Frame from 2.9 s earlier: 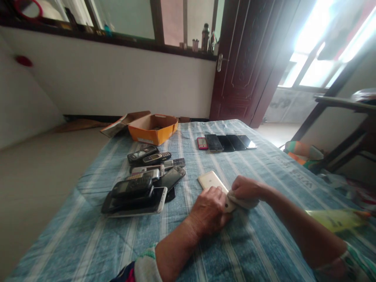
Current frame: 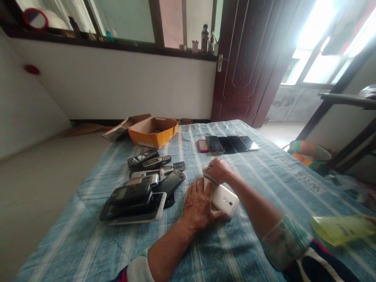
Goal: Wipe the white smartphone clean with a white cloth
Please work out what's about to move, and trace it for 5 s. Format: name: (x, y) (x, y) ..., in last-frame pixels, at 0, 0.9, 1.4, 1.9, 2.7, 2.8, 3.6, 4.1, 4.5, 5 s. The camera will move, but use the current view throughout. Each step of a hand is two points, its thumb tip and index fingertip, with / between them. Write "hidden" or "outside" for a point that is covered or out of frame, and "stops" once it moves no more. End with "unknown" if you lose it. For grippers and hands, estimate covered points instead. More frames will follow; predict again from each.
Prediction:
white smartphone: (219, 196) (218, 194) (218, 192) (218, 192) (220, 189) (219, 188) (220, 186) (218, 185) (214, 184) (212, 183)
white cloth: (209, 175) (243, 185) (239, 187) (241, 184) (238, 175) (235, 177) (239, 190) (236, 179) (230, 179) (231, 193)
left hand: (227, 219)/(213, 184) (230, 216)/(211, 186) (231, 210)/(210, 186) (225, 206)/(210, 185) (226, 199)/(217, 184) (226, 198)/(216, 185) (228, 197)/(215, 184) (227, 195)/(214, 185) (224, 193)/(211, 185) (220, 192)/(208, 181)
right hand: (208, 171)/(209, 172) (242, 179)/(240, 179) (238, 179)/(236, 177) (240, 176)/(237, 175) (240, 175)/(235, 173) (237, 175)/(233, 174) (239, 184)/(240, 190) (237, 172)/(234, 170) (229, 172)/(228, 176) (233, 186)/(232, 192)

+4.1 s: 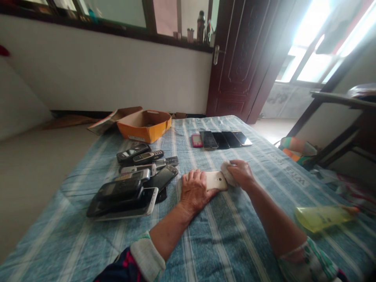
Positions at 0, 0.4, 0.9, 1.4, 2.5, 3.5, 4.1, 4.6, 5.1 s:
white smartphone: (210, 180) (203, 177) (202, 174) (199, 173) (200, 169) (199, 165) stops
white cloth: (228, 174) (222, 174) (223, 188) (215, 171) (207, 177) (209, 180) (209, 187) (205, 188) (203, 189)
left hand: (219, 190)/(206, 180) (216, 188)/(203, 180) (212, 186)/(200, 176) (211, 186)/(200, 176) (205, 185)/(198, 175) (203, 183)/(208, 182) (205, 176)/(204, 187) (204, 172)/(201, 187) (204, 173)/(199, 186)
right hand: (229, 168)/(226, 165) (222, 167)/(220, 171) (225, 181)/(223, 186) (217, 165)/(215, 170) (211, 179)/(205, 180) (214, 186)/(205, 187) (205, 182)/(204, 187) (204, 185)/(204, 194) (205, 188)/(200, 192)

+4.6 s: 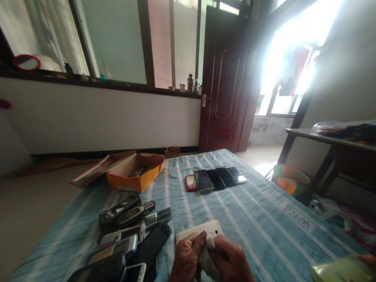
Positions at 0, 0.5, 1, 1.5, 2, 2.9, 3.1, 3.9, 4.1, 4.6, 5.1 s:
white smartphone: (199, 231) (199, 231) (199, 231) (199, 231) (199, 231) (199, 231) (199, 231) (199, 231) (199, 231) (202, 243) (204, 239)
white cloth: (209, 255) (207, 257) (208, 254) (217, 244) (220, 249) (220, 255) (225, 260) (220, 259) (219, 255) (218, 241) (201, 246)
left hand: (206, 232)/(204, 252) (206, 233)/(202, 251) (209, 235)/(204, 245) (219, 255)/(213, 231) (214, 266)/(221, 239) (210, 255)/(218, 251) (215, 262)/(226, 258) (207, 260)/(218, 244) (205, 258)/(212, 237) (185, 233)/(189, 222) (187, 237)/(193, 226)
right hand: (208, 251)/(209, 263) (209, 255)/(204, 261) (209, 255)/(205, 259) (218, 240)/(215, 239) (222, 244)/(218, 239) (222, 246)/(214, 248) (225, 256)/(220, 254) (225, 270)/(214, 244) (222, 263)/(216, 245) (226, 246)/(216, 248) (203, 259)/(197, 261)

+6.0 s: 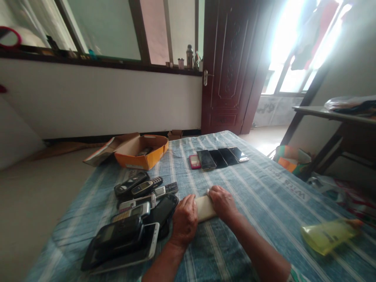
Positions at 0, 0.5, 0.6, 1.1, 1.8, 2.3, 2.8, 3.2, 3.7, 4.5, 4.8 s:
white cloth: (209, 191) (208, 194) (215, 192) (206, 195) (214, 194) (221, 202) (218, 198) (220, 203) (222, 211) (221, 208) (211, 217)
left hand: (193, 201)/(196, 196) (194, 206)/(197, 198) (196, 207)/(199, 201) (212, 212)/(201, 204) (211, 218)/(201, 200) (209, 217)/(201, 201) (212, 216)/(202, 206) (213, 217)/(203, 205) (214, 216)/(204, 206) (204, 221)/(203, 201) (203, 217)/(203, 201)
right hand: (212, 196)/(208, 200) (215, 195)/(212, 200) (219, 194)/(216, 199) (210, 194)/(210, 201) (218, 194)/(216, 200) (226, 205)/(223, 207) (223, 196)/(219, 200) (232, 217)/(227, 220) (229, 217)/(223, 220) (226, 214)/(221, 217) (217, 222)/(212, 224)

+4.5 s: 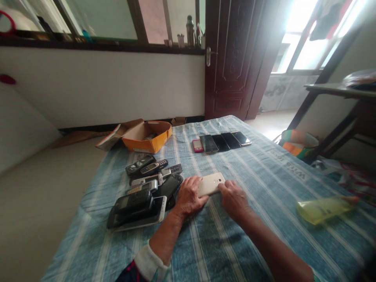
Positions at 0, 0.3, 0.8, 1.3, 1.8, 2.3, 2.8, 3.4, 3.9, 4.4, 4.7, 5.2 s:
white cloth: (220, 186) (211, 193) (219, 186) (217, 189) (214, 187) (205, 186) (213, 174) hidden hidden (220, 181) (227, 177) (225, 180)
left hand: (205, 196)/(204, 180) (204, 193)/(204, 180) (208, 195)/(205, 177) (198, 196)/(198, 178) (195, 190)/(198, 178) (194, 189)/(197, 179) (194, 189)/(195, 177) (194, 188)/(195, 176) (194, 188)/(196, 177) (195, 190)/(197, 178) stops
right hand: (225, 191)/(221, 193) (217, 197)/(212, 199) (222, 192)/(219, 195) (219, 194)/(216, 197) (216, 193)/(212, 194) (206, 191)/(206, 193) (213, 175)/(213, 178) (200, 177)/(200, 178) (206, 186)/(206, 190) (224, 183)/(218, 187) (233, 178)/(226, 178) (232, 183)/(223, 182)

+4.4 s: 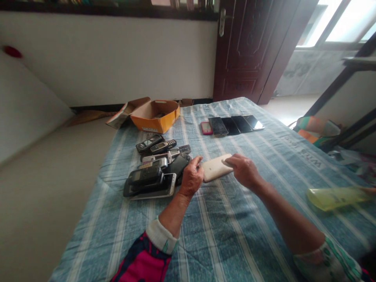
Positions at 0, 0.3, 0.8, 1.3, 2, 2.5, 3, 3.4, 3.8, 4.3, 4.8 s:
white cloth: (227, 162) (234, 159) (231, 162) (233, 160) (233, 159) (233, 160) (231, 162) (232, 162) (232, 162) (207, 175) (215, 172)
left hand: (201, 169)/(204, 158) (200, 170)/(203, 159) (200, 170)/(203, 160) (211, 178)/(213, 171) (217, 198)/(218, 200) (181, 171)/(181, 176) (116, 149)/(108, 152) (112, 148)/(108, 146) (203, 177)/(203, 159) (205, 181)/(207, 159) (204, 182)/(208, 160)
right hand: (231, 164)/(224, 168) (241, 160)/(232, 160) (239, 165)/(230, 164) (239, 165)/(231, 163) (239, 163)/(231, 162) (239, 164)/(231, 162) (238, 166)/(231, 164) (238, 166)/(231, 164) (238, 166)/(230, 164) (210, 183)/(206, 179) (218, 178)/(214, 175)

